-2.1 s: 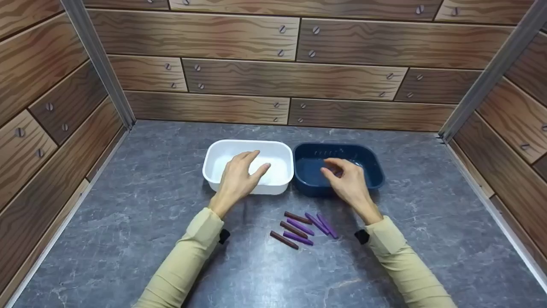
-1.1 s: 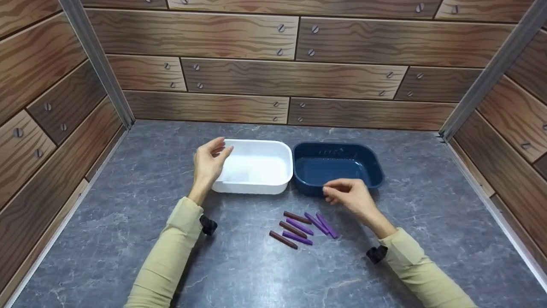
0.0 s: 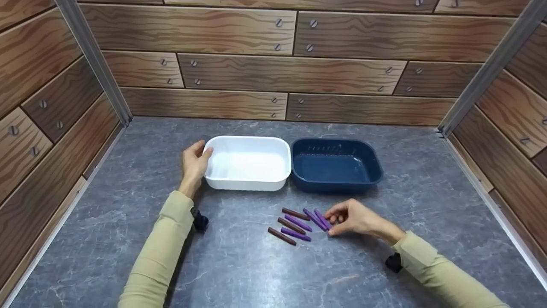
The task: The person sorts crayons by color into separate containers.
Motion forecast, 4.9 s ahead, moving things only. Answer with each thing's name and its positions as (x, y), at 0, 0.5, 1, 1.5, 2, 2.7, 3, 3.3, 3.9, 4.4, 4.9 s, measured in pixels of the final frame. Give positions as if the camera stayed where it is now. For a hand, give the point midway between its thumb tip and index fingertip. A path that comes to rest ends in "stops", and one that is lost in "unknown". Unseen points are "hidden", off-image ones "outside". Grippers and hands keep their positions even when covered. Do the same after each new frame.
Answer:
purple crayon: (323, 221) (323, 219) (322, 217) (318, 205) (291, 189) (265, 170) (259, 167) (254, 165) (247, 161) stops
right hand: (333, 228) (335, 227) (337, 222) (331, 211) (308, 197) (282, 178) (275, 175) (271, 173) (265, 168) stops

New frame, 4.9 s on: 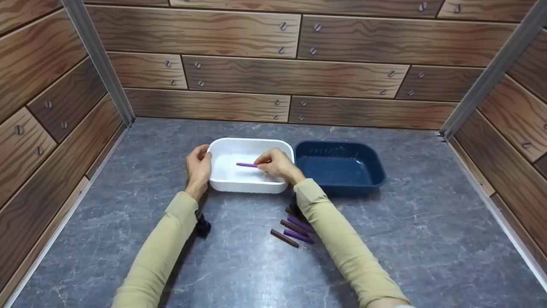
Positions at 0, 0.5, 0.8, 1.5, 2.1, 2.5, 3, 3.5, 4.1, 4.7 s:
right hand: (265, 171) (266, 174) (266, 176) (265, 177) (264, 168) (264, 163) (273, 164) (287, 175) (311, 192) (323, 215)

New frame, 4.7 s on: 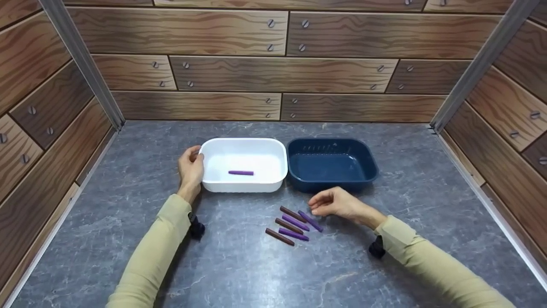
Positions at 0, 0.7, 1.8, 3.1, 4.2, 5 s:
purple crayon: (310, 221) (310, 221) (308, 211) (285, 184) (256, 161) (241, 156)
right hand: (318, 212) (322, 228) (324, 215) (303, 189) (275, 167) (259, 161)

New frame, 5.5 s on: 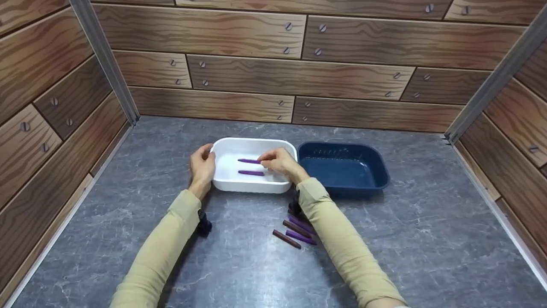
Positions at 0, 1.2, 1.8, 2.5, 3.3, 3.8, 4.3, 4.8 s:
right hand: (268, 168) (268, 174) (269, 173) (267, 161) (282, 173) (295, 188) (311, 208) (317, 224)

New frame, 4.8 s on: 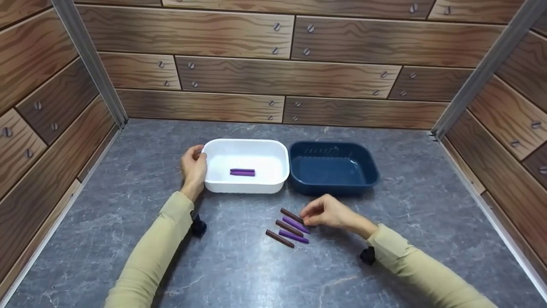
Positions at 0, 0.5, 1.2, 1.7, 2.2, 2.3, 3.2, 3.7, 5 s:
purple crayon: (297, 225) (297, 225) (295, 225) (294, 226) (294, 222) (295, 221) (277, 201) (261, 185) (245, 158)
right hand: (310, 223) (312, 233) (313, 234) (313, 233) (313, 226) (313, 225) (296, 207) (280, 192) (264, 165)

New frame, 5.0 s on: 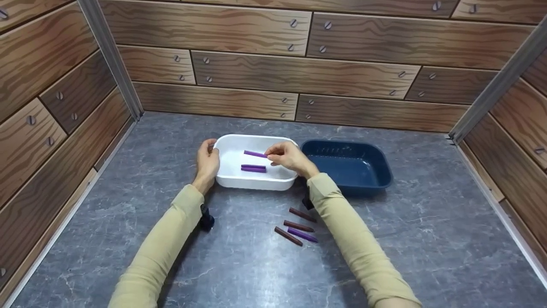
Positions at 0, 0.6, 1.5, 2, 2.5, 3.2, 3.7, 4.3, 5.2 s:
right hand: (275, 162) (273, 163) (273, 167) (272, 167) (271, 165) (274, 165) (282, 169) (289, 173) (304, 205)

